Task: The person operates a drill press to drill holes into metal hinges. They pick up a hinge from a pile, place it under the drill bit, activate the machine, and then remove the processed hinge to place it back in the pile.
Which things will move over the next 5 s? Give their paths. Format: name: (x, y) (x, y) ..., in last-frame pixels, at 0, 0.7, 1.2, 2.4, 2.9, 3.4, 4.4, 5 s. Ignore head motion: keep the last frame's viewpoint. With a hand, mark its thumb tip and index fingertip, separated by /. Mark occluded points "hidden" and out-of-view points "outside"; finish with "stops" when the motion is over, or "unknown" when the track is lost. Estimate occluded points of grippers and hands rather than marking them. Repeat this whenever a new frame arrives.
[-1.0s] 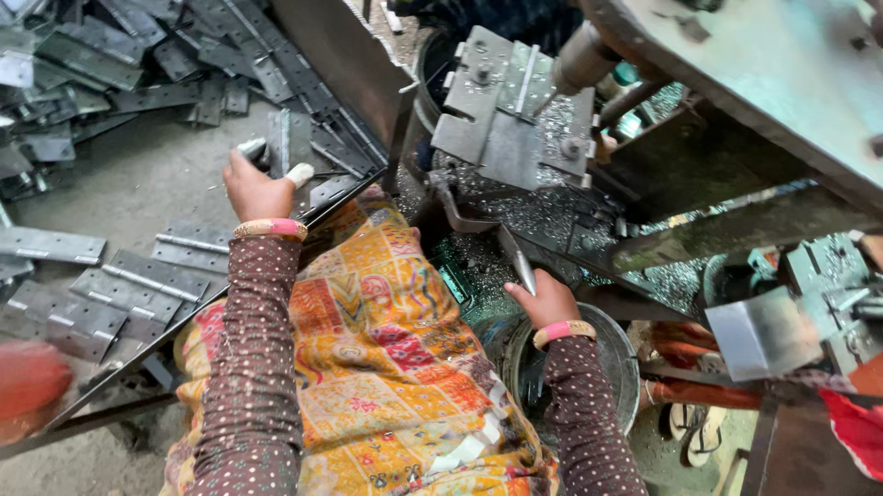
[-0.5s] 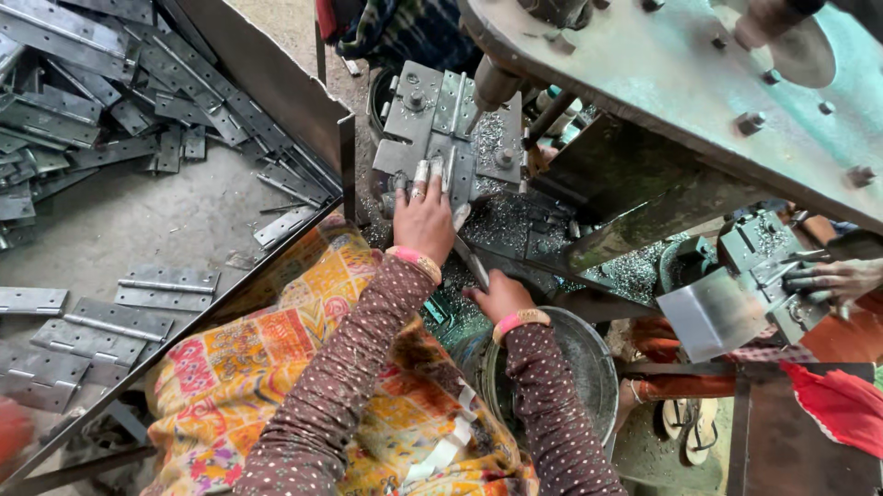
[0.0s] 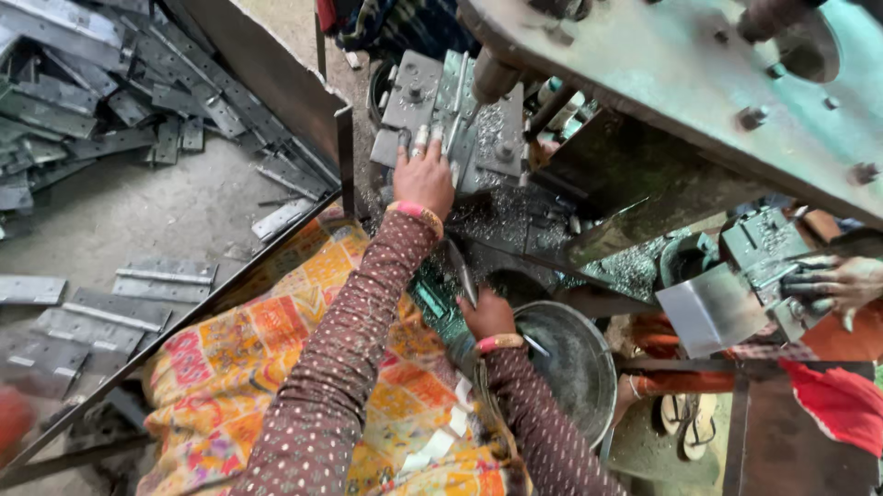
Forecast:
steel hinge: (450, 138) (446, 119) (451, 109) (444, 157) (426, 137) (447, 139) (445, 120) (449, 107)
metal drill press lever: (464, 276) (460, 260) (459, 268) (473, 250) (473, 250) (461, 269) (470, 245) (464, 253)
left hand: (444, 172)/(437, 170) (440, 161)/(433, 141) (444, 159)/(440, 161) (462, 178)/(456, 170) (423, 152)/(399, 136) (444, 173)/(438, 162) (442, 151)/(435, 148) (449, 151)/(443, 149)
right hand: (458, 294)/(478, 295) (453, 287)/(478, 285) (448, 296)/(474, 292) (499, 225)/(514, 220) (496, 231)/(512, 225) (461, 280)/(484, 269) (465, 271)/(488, 262) (460, 283)/(483, 279)

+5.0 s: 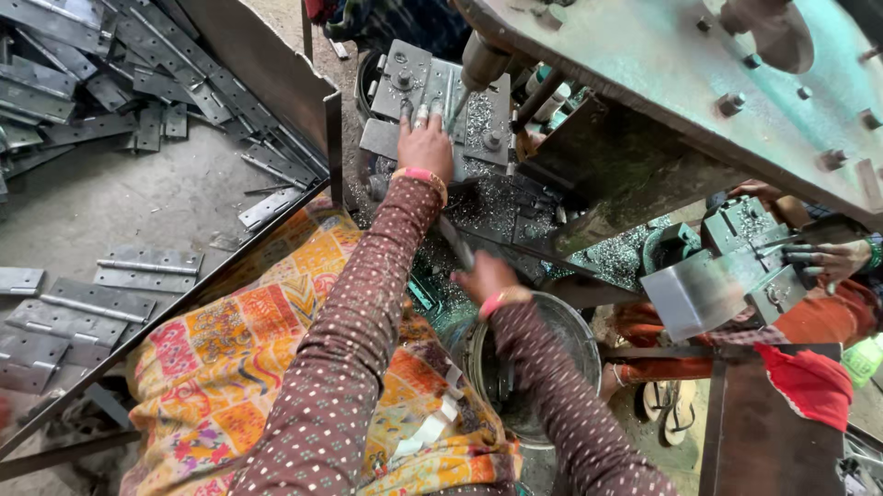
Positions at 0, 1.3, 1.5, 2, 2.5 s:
steel hinge: (446, 101) (429, 92) stops
steel hinge: (148, 269) (127, 304) (138, 284) (149, 273) (166, 273)
left hand: (444, 144)/(438, 143) (138, 304)/(147, 265) (139, 286)/(139, 260) (173, 277)/(150, 240) (197, 282)/(144, 257)

